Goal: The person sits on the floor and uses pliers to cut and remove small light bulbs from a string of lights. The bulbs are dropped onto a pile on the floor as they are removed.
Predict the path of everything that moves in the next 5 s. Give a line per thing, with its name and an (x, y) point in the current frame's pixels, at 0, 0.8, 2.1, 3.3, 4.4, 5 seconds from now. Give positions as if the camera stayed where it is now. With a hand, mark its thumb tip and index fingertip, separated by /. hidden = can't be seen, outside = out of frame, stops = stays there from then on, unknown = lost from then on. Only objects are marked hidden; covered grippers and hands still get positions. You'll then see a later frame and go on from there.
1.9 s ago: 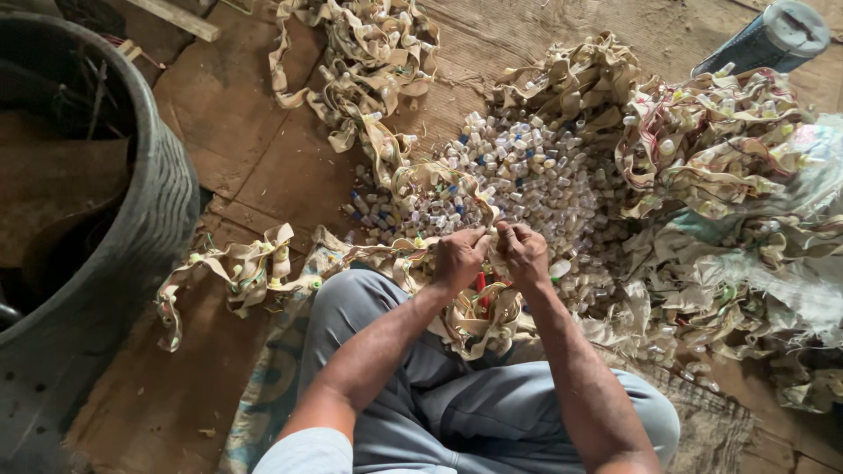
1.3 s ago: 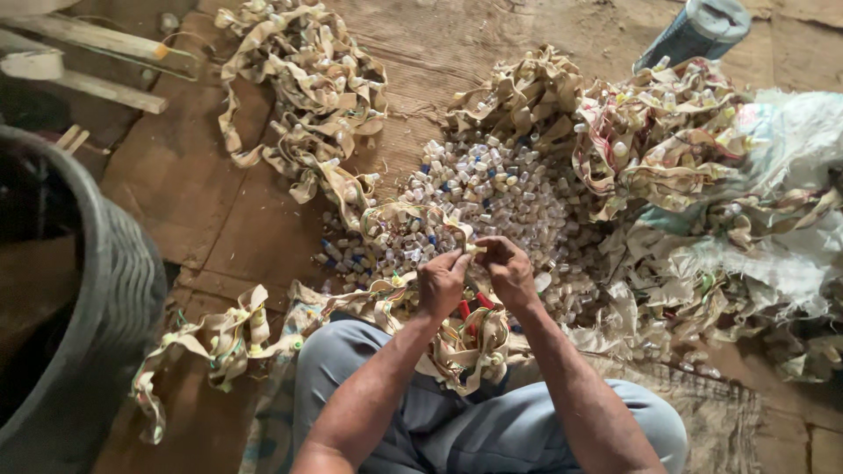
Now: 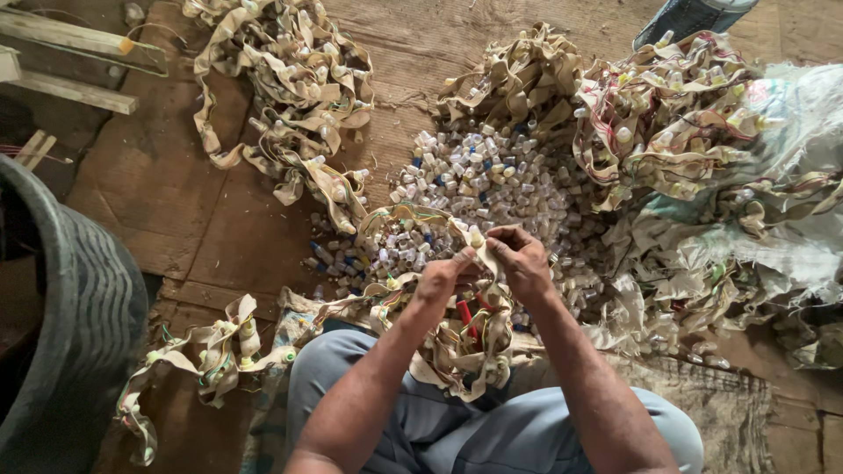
beige fabric light string: (485, 258) (467, 244) (465, 244) (461, 258) (464, 267) (487, 261)
small clear bulb: (474, 233) (481, 247) (510, 231) hidden hidden hidden
left hand: (469, 256)/(477, 270) (469, 255)/(471, 253) (459, 250)/(460, 247) (453, 244)/(464, 251) (452, 244)/(454, 244) (488, 287)/(490, 281)
right hand: (492, 240)/(490, 236) (483, 246)/(481, 241) (515, 243)/(515, 222) (472, 258)/(468, 256) (472, 256)/(469, 250) (492, 242)/(483, 238)

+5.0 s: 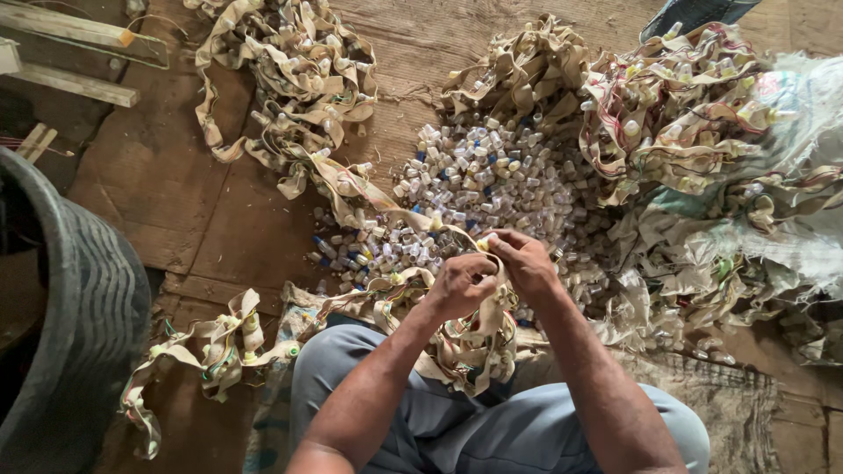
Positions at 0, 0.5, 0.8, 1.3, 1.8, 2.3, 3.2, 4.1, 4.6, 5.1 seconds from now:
beige fabric light string: (490, 255) (469, 240) (469, 243) (470, 250) (469, 251) (469, 255) (466, 244) (463, 246) (464, 247) (472, 263)
small clear bulb: (490, 238) (481, 243) (485, 243) (488, 241) (483, 243) (516, 200) hidden hidden hidden hidden
small clear bulb: hidden hidden hidden hidden hidden hidden (480, 248) (477, 246) (508, 238) hidden
left hand: (491, 281)/(493, 276) (466, 238)/(474, 243) (470, 237)/(473, 254) (462, 237)/(465, 259) (461, 238)/(463, 261) (461, 240)/(466, 259) (464, 242)/(469, 264) (459, 236)/(458, 263) (461, 238)/(455, 264) (490, 300)/(484, 307)
right hand: (496, 237)/(486, 233) (490, 234)/(483, 233) (487, 241)/(483, 236) (484, 244)/(485, 232) (483, 245)/(481, 241) (519, 242)/(514, 220) (481, 246)/(478, 245) (486, 253)/(478, 240) (520, 243)/(512, 231) (471, 261)/(477, 244)

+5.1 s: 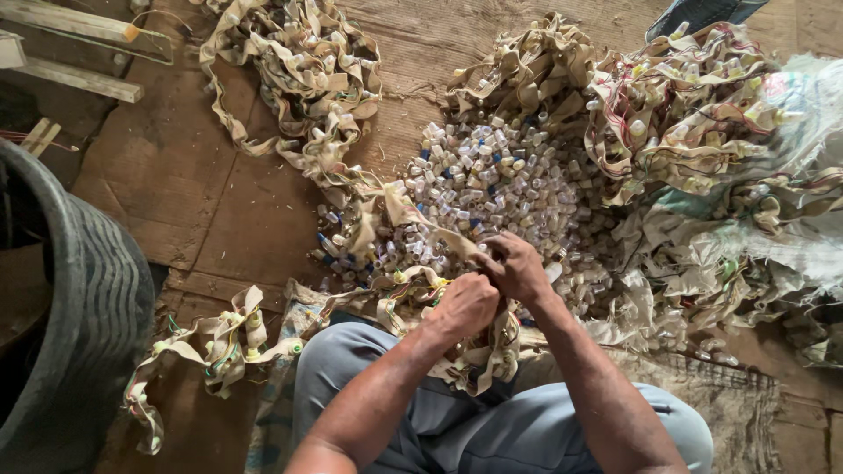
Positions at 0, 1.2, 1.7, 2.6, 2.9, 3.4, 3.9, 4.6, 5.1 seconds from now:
left hand: (491, 296)/(485, 304) (459, 233)/(462, 257) (463, 236)/(467, 252) (475, 235)/(490, 244) (468, 236)/(470, 236) (475, 243)/(479, 243) (470, 239)/(474, 240) (485, 270)/(485, 264) (479, 241)/(486, 249)
right hand: (473, 257)/(479, 241) (483, 251)/(478, 236) (487, 247)/(480, 248) (498, 238)/(488, 235) (484, 245)/(481, 247) (491, 240)/(491, 246) (489, 243)/(485, 244) (488, 242)/(490, 222) (494, 239)/(488, 243)

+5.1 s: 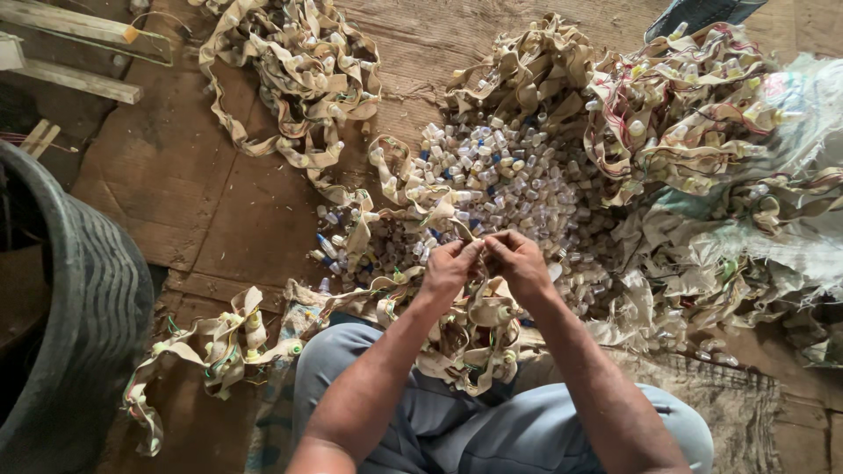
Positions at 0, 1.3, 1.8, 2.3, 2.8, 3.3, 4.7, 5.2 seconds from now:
beige fabric light string: (473, 248) (467, 247) (485, 256) (473, 251) (477, 256) (478, 257) (471, 252) (460, 261)
small clear bulb: (485, 242) (522, 210) hidden hidden hidden hidden hidden hidden
small clear bulb: hidden hidden hidden hidden (483, 242) (484, 242) (515, 232) hidden
left hand: (479, 241)/(486, 249) (467, 238)/(472, 239) (501, 302)/(491, 305) (476, 243)/(457, 227) (478, 248)/(479, 235) (476, 250)/(477, 237) (474, 244)/(474, 231) (452, 235)/(453, 206)
right hand: (495, 240)/(488, 243) (519, 231)/(535, 203) (502, 228)/(493, 230) (489, 232)/(488, 233) (490, 236)/(491, 242) (492, 237)/(493, 250) (516, 230)/(515, 212) (479, 254)/(480, 248)

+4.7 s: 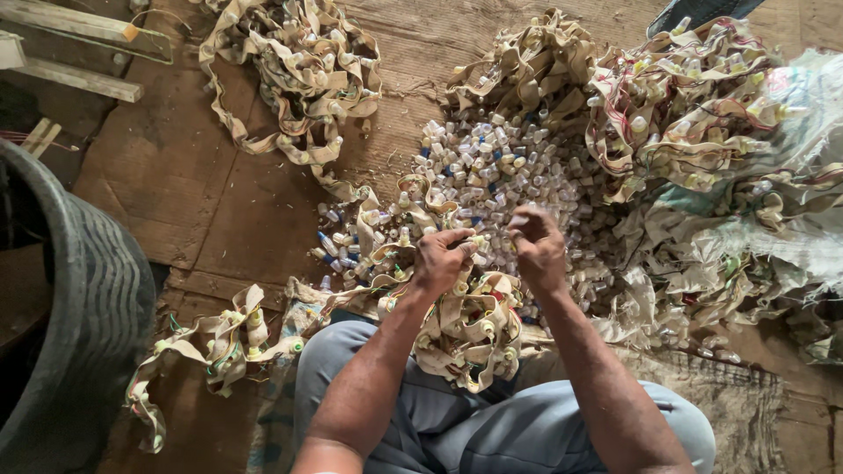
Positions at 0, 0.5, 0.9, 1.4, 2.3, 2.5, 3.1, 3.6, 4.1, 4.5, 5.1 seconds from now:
left hand: (474, 245)/(474, 232) (452, 236)/(453, 207) (468, 237)/(467, 240) (479, 247)/(475, 237) (473, 245)/(470, 239) (475, 245)/(474, 238) (470, 242)/(467, 237) (485, 257)/(486, 250) (461, 230)/(448, 230) (473, 231)/(459, 254) (463, 235)/(465, 245)
right hand: (516, 230)/(515, 213) (479, 255)/(480, 249) (487, 246)/(484, 239) (489, 240)/(488, 240) (493, 233)/(485, 250) (491, 235)/(489, 236) (486, 253)/(494, 232) (506, 230)/(497, 223) (508, 229)/(499, 222) (488, 247)/(478, 232) (483, 252)/(473, 242)

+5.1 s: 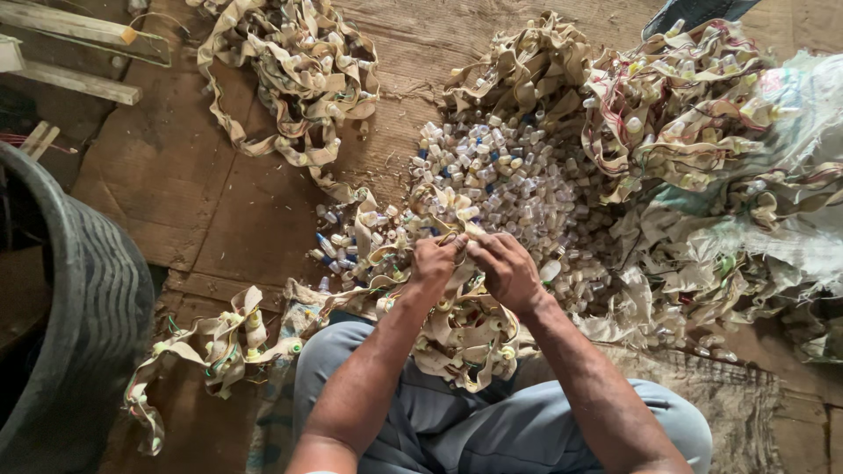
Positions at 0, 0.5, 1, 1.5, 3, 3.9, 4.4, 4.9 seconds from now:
beige fabric light string: (464, 257) (468, 254) (472, 255) (474, 258) (467, 256) (447, 250) (492, 252) (463, 255)
left hand: (462, 235)/(464, 246) (465, 232)/(468, 240) (467, 234)/(471, 237) (472, 234)/(483, 240) (470, 233)/(473, 232) (431, 214)/(436, 214) (473, 274)/(480, 264) (468, 236)/(476, 236)
right hand: (482, 252)/(472, 242) (485, 242)/(481, 235) (491, 240)/(490, 234) (499, 233)/(489, 231) (487, 242)/(486, 234) (510, 229)/(540, 197) (512, 225)/(511, 204) (473, 247)/(474, 220)

